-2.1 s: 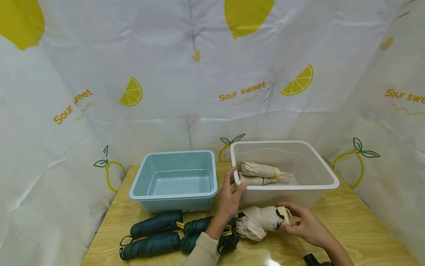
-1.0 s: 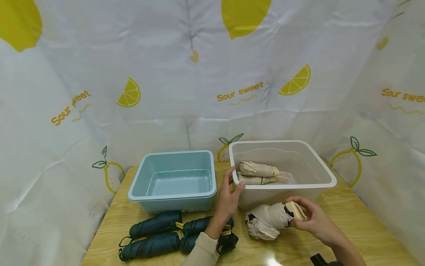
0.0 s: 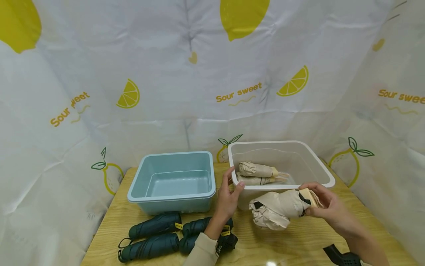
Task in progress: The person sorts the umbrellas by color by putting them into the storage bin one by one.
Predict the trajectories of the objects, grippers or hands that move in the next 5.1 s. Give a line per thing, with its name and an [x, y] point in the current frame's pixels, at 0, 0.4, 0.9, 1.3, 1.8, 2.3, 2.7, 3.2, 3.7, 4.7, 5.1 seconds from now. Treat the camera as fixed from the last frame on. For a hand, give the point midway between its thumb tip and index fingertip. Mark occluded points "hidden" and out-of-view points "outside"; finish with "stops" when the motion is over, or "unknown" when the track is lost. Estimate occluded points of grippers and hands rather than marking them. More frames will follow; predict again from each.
beige folded umbrella: [282, 206] [284, 201] [288, 190] [287, 177] [280, 161] [276, 154] [271, 149] [264, 148] [256, 150] [253, 155] [253, 157]
right hand: [308, 200] [313, 194] [317, 183] [318, 171] [311, 156] [303, 149] [296, 144] [285, 142] [275, 143] [271, 149] [274, 150]

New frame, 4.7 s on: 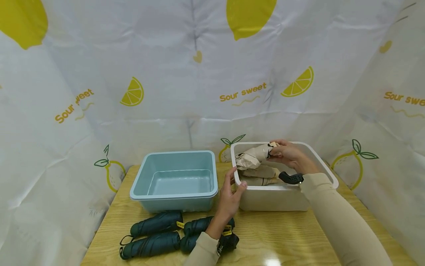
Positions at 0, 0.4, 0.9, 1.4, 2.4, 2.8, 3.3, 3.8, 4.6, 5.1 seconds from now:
beige folded umbrella: [256, 155] [256, 157] [257, 161] stops
left hand: [246, 175] [246, 175] [246, 175] [246, 174] [246, 175] [246, 184] [196, 187] [144, 172] [145, 178] [143, 181]
right hand: [274, 149] [277, 151] [278, 153] [275, 156] [280, 155] [280, 166] [259, 197] [236, 224] [228, 241] [227, 242]

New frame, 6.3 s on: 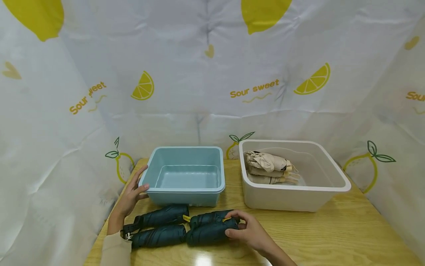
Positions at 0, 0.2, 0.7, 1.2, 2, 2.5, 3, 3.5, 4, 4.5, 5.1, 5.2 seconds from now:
dark green folded umbrella: [213, 233] [213, 232] [217, 223] [219, 211] [217, 195] [214, 185] [212, 179] [210, 172] [205, 165] [197, 160] [191, 155] [190, 154]
right hand: [230, 228] [231, 227] [237, 219] [242, 208] [243, 193] [240, 183] [238, 177] [235, 171] [228, 163] [218, 157] [208, 151] [207, 150]

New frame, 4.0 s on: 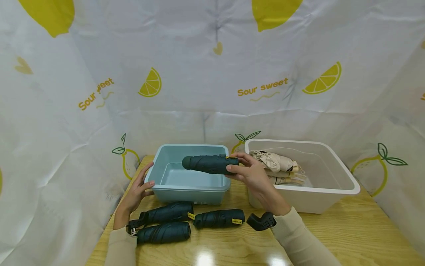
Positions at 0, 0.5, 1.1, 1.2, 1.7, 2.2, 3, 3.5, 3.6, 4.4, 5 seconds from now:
dark green folded umbrella: [211, 164] [204, 158] [197, 153] [196, 153] [193, 152] [191, 155] [190, 160] [190, 164] [190, 164] [191, 167] [187, 171]
right hand: [234, 162] [224, 156] [214, 149] [213, 149] [208, 147] [203, 149] [200, 154] [199, 158] [199, 158] [205, 158] [204, 157]

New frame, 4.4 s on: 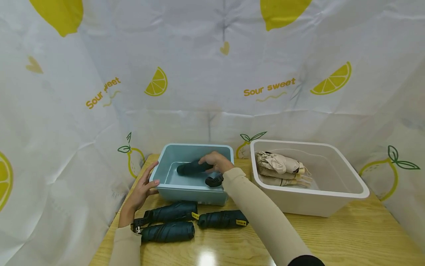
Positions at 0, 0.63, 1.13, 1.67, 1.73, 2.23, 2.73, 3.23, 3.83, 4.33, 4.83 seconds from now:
right hand: [210, 158] [209, 157] [212, 152] [233, 195] [235, 199] [241, 215] [241, 216] [240, 218] [240, 215] [243, 211] [245, 211]

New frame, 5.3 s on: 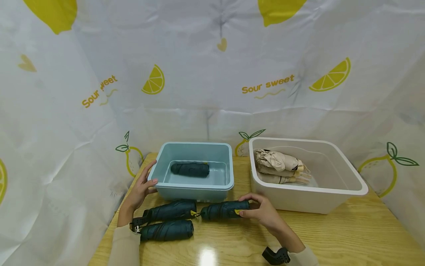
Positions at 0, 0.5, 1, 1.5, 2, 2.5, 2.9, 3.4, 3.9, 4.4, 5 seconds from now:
dark green folded umbrella: [225, 210] [224, 208] [224, 206] [223, 205] [221, 202] [217, 192] [215, 184] [212, 174] [205, 164] [202, 157] [199, 151]
right hand: [244, 209] [244, 208] [245, 206] [244, 204] [243, 200] [241, 191] [240, 182] [235, 172] [227, 161] [221, 153] [214, 147]

